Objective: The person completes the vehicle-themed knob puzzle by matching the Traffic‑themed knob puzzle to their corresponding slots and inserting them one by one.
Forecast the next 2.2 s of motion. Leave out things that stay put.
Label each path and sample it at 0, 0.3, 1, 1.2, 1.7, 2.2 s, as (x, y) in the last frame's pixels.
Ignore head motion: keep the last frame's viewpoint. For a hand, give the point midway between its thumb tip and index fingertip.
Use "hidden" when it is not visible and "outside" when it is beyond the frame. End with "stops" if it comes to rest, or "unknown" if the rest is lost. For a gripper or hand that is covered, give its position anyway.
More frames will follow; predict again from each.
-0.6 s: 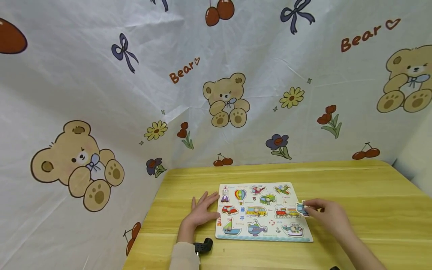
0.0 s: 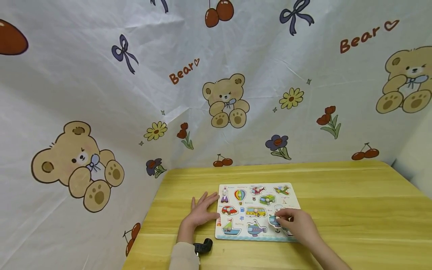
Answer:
blue submarine puzzle piece: (275, 221) (268, 223) (255, 229) stops
right hand: (279, 221) (272, 223) (259, 229) stops

